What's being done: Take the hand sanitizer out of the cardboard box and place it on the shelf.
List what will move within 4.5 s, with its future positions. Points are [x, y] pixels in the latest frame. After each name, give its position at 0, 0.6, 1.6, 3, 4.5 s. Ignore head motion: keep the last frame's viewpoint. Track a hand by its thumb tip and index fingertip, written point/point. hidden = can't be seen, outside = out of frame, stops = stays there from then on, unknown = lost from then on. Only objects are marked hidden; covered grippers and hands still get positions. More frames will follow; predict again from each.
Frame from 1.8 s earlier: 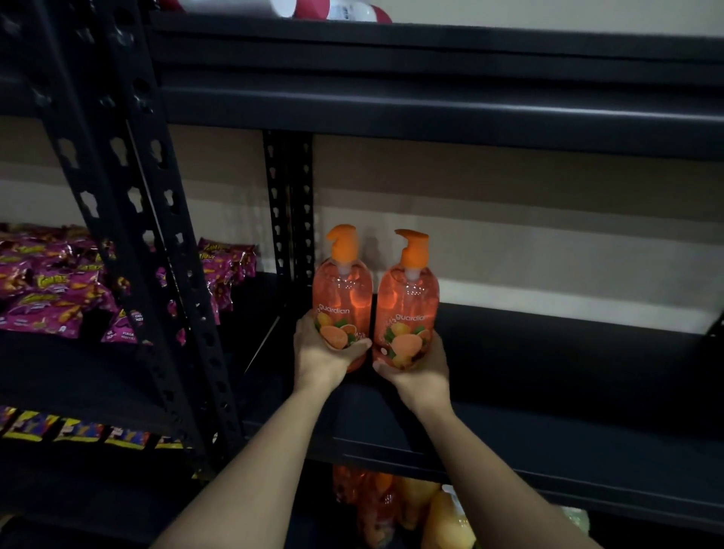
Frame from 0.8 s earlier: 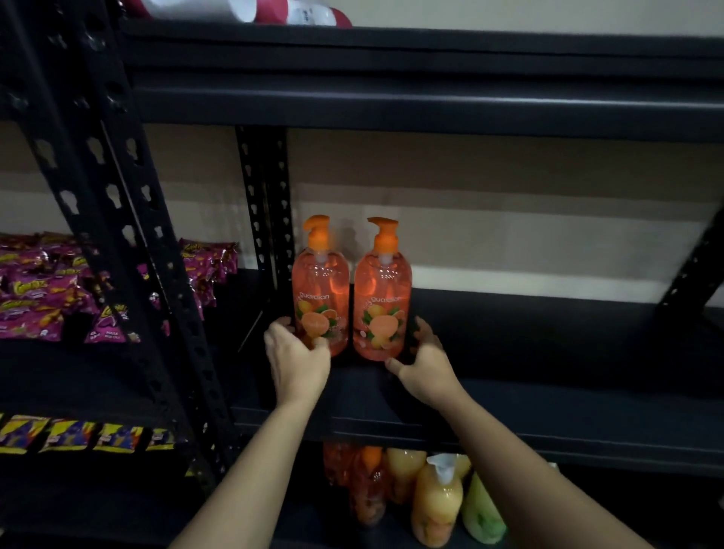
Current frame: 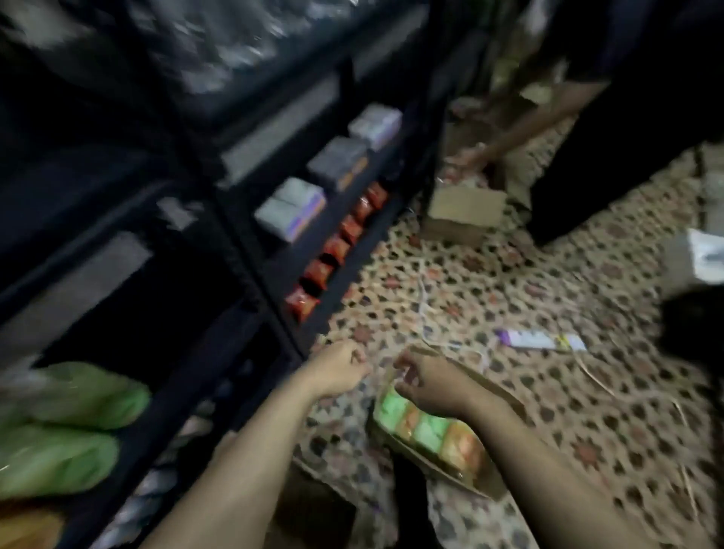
left hand: [375, 362]/[368, 367] [420, 411]/[412, 408] [399, 425]/[382, 397] [413, 426]/[393, 395] unknown
right hand: [391, 385]/[392, 370] [446, 427]/[456, 426] [417, 410]/[446, 421] [416, 416]/[435, 429] unknown

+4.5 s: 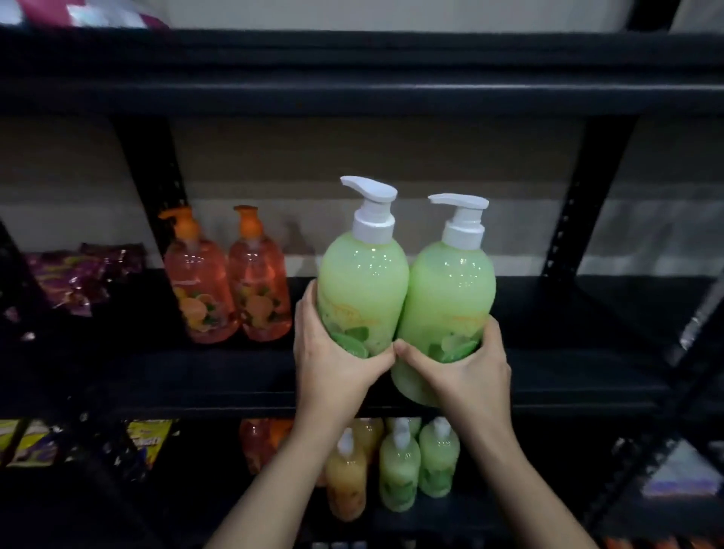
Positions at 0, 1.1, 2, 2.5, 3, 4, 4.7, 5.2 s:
green melon pump bottle: [362, 289] [346, 273] [371, 277] [375, 276] [380, 275] [386, 275] [404, 281] hidden
green melon pump bottle: [446, 308] [426, 278] [440, 282] [448, 256] [443, 263] [445, 271] [465, 282] hidden
left hand: [404, 349]/[325, 277] [382, 300]/[319, 264] [397, 312]/[351, 271] [403, 318]/[365, 290] [404, 319]/[372, 289] [407, 327]/[380, 298] [544, 374]/[535, 376] outside
right hand: [397, 351]/[451, 312] [389, 298]/[448, 283] [403, 304]/[464, 288] [415, 279]/[468, 263] [414, 282]/[461, 269] [415, 313]/[457, 284] [529, 401]/[533, 385] outside

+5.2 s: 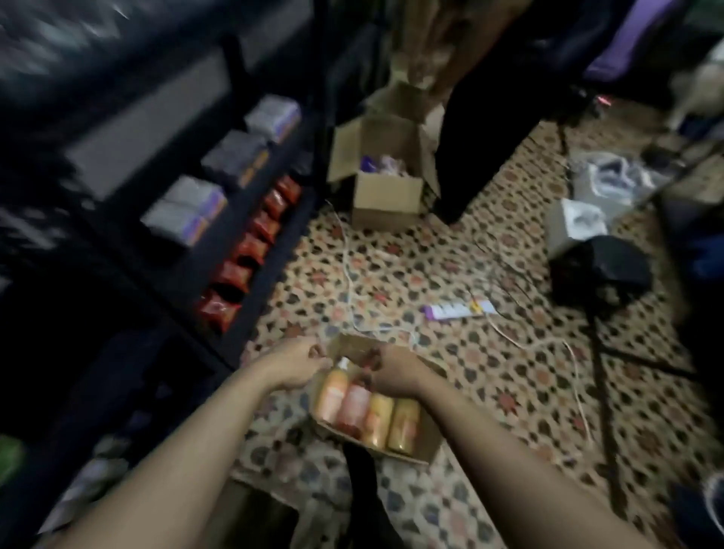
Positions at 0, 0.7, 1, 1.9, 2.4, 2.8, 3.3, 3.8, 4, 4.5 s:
left hand: [335, 360]/[327, 363] [350, 400]/[327, 395] [341, 401]/[313, 402] [329, 402]/[312, 399] [334, 405]/[315, 398] [337, 408]/[313, 397] [339, 413]/[312, 398] [336, 414]/[315, 400] [339, 415]/[316, 401] [349, 412]/[318, 395]
right hand: [357, 373]/[361, 358] [367, 412]/[384, 411] [362, 422]/[388, 426] [363, 422]/[383, 426] [361, 419]/[384, 425] [362, 417]/[385, 424] [362, 421]/[386, 425] [362, 422]/[386, 426] [360, 419]/[383, 426] [362, 405]/[383, 426]

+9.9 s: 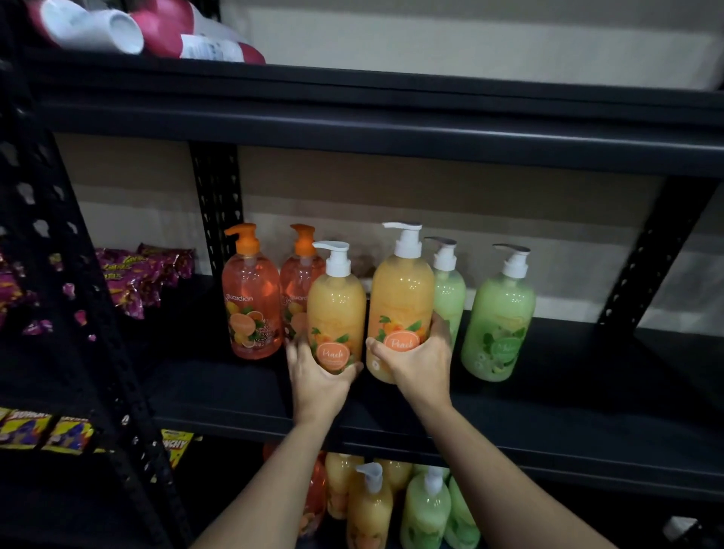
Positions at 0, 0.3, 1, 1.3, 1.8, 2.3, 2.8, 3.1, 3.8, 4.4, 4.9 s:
yellow peach pump bottle: [336, 314] [335, 313] [335, 312] [333, 311] [332, 320] [195, 271] stops
yellow peach pump bottle: [400, 309] [394, 323] [394, 324] [393, 322] [393, 324] [398, 333] stops
left hand: [361, 365]/[308, 331] [360, 361]/[305, 328] [360, 364]/[304, 328] [360, 365]/[305, 330] [358, 371]/[307, 337] [516, 488]/[515, 464] outside outside outside outside outside
right hand: [365, 340]/[416, 314] [359, 356]/[411, 327] [359, 363]/[420, 338] [359, 361]/[415, 338] [366, 371]/[422, 339] [516, 493]/[519, 463] outside outside outside outside outside

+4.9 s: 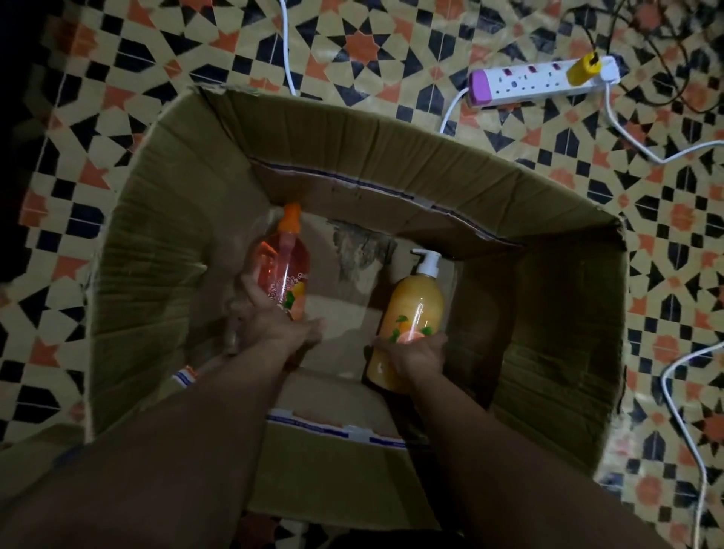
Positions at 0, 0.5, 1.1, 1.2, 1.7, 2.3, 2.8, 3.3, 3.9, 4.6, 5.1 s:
yellow peach pump bottle: [408, 325] [403, 326] outside hidden hidden hidden hidden hidden hidden hidden hidden
orange grapefruit pump bottle: [278, 277] [295, 308] hidden hidden hidden hidden hidden hidden hidden hidden hidden
left hand: [320, 325]/[243, 275] [348, 330]/[307, 321] unknown
right hand: [378, 338]/[437, 332] [377, 343]/[421, 331] unknown

